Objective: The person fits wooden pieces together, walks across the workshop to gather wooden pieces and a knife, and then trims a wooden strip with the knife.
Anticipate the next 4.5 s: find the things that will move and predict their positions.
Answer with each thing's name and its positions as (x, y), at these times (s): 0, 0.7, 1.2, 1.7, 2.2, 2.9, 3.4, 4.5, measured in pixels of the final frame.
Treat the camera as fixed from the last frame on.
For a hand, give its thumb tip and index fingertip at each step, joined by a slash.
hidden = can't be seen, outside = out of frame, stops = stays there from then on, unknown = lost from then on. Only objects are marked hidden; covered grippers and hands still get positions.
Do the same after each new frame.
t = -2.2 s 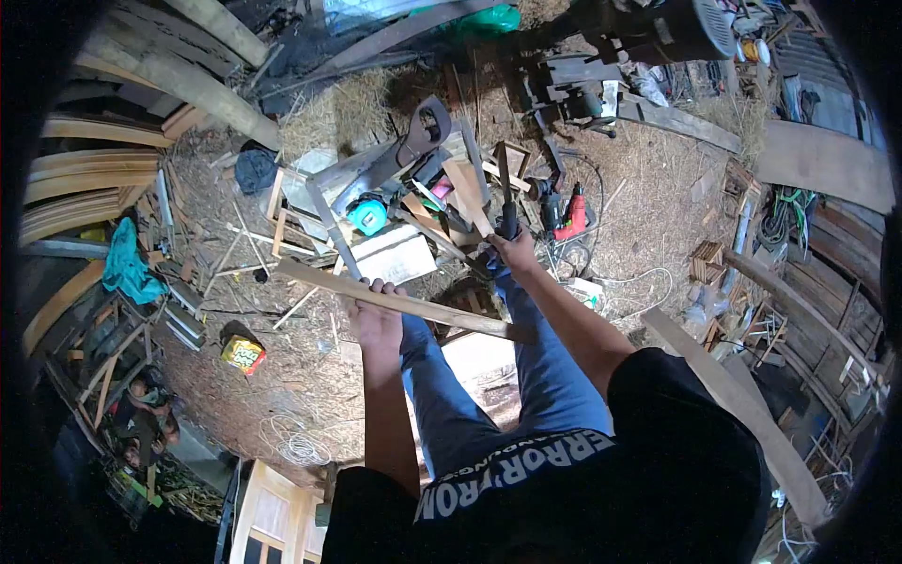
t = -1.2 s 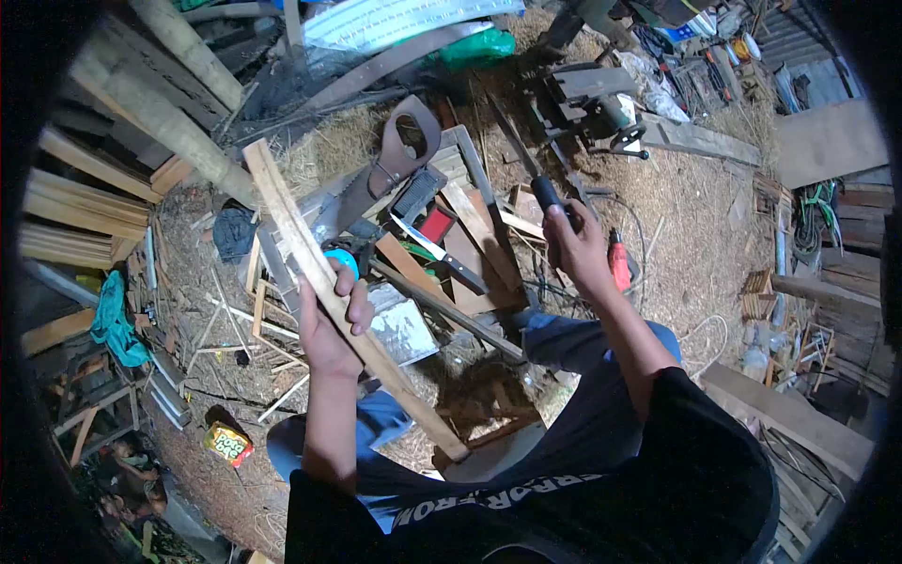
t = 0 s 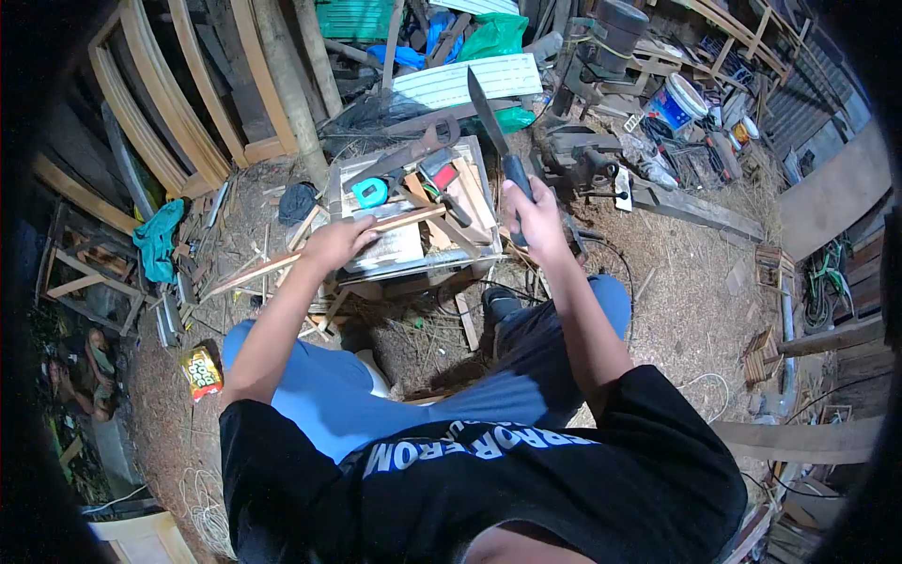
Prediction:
long knife with black handle: (500, 144) (499, 208) (465, 215) (449, 217) (431, 217) (429, 213) (415, 215) (389, 203)
left hand: (375, 233)/(368, 222) (362, 246)/(360, 236) (368, 245)/(371, 232) (363, 246)/(369, 235) (360, 245)/(365, 230) (364, 237)/(369, 222) stops
right hand: (505, 184)/(509, 189) (514, 264)/(509, 256) (489, 273)/(485, 245) (490, 244)/(486, 213) (475, 237)/(472, 209) (480, 237)/(471, 207) (453, 239)/(454, 209) (418, 214)/(423, 191)

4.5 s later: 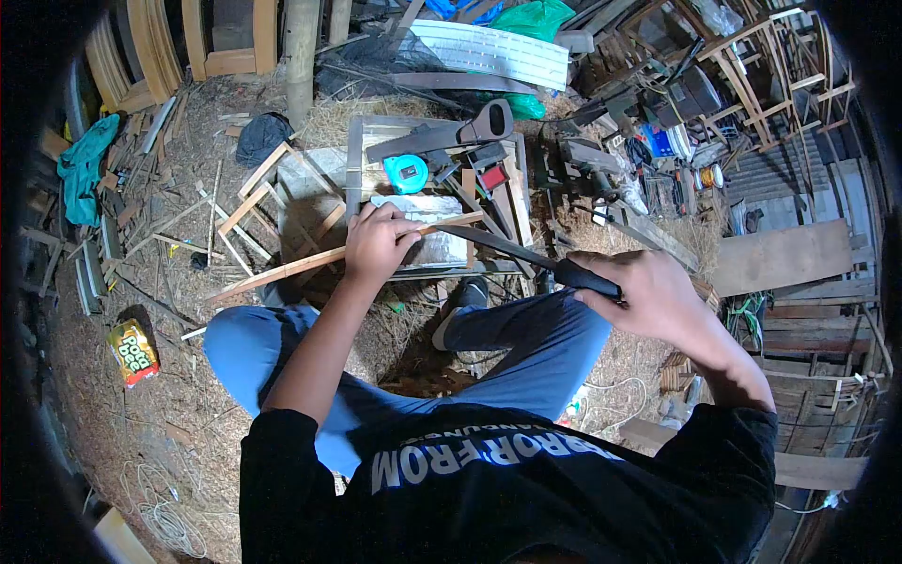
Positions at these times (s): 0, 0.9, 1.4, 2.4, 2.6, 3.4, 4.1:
long knife with black handle: (530, 257) (516, 206) (503, 186) (498, 201) (503, 192) (498, 208) (507, 202)
right hand: (584, 297)/(579, 263) (580, 217)/(569, 190) (559, 186)/(554, 170) (551, 225)/(559, 202) (552, 205)/(556, 192) (555, 229)/(569, 217) (555, 222)/(569, 214)

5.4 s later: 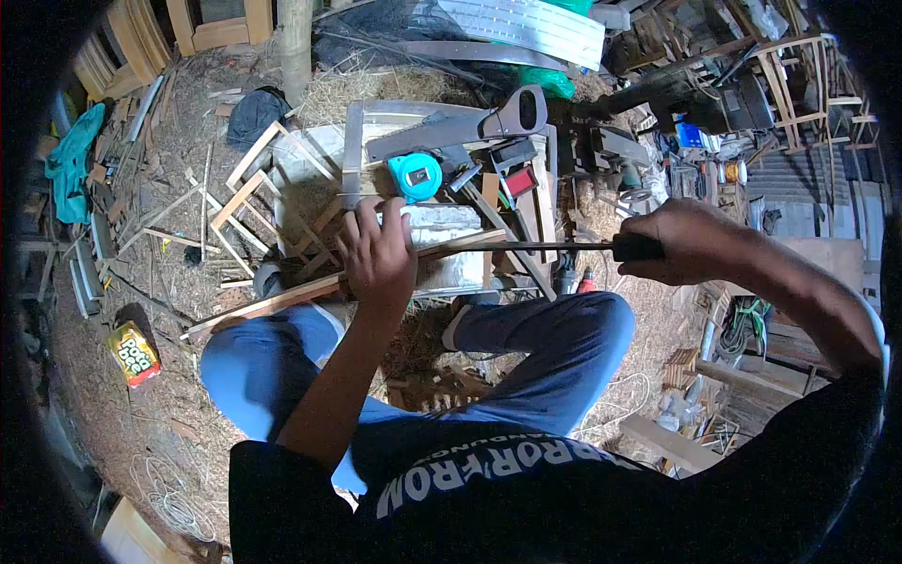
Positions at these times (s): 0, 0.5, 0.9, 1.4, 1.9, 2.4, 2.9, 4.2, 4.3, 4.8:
long knife with black handle: (564, 245) (560, 247) (557, 252) (543, 279) (483, 317) (482, 275) (512, 325) (521, 290) (518, 264) (525, 276)
left hand: (406, 217)/(397, 204) (412, 243)/(397, 213) (415, 250)/(394, 208) (398, 222)/(383, 208) stops
right hand: (630, 274)/(639, 251) (627, 273)/(639, 251) (634, 279)/(639, 239) (646, 299)/(629, 261) (564, 374)/(563, 346) (575, 339)/(560, 297) (583, 379)/(579, 328) (606, 326)/(628, 285) (605, 266)/(613, 230) (603, 299)/(622, 266)

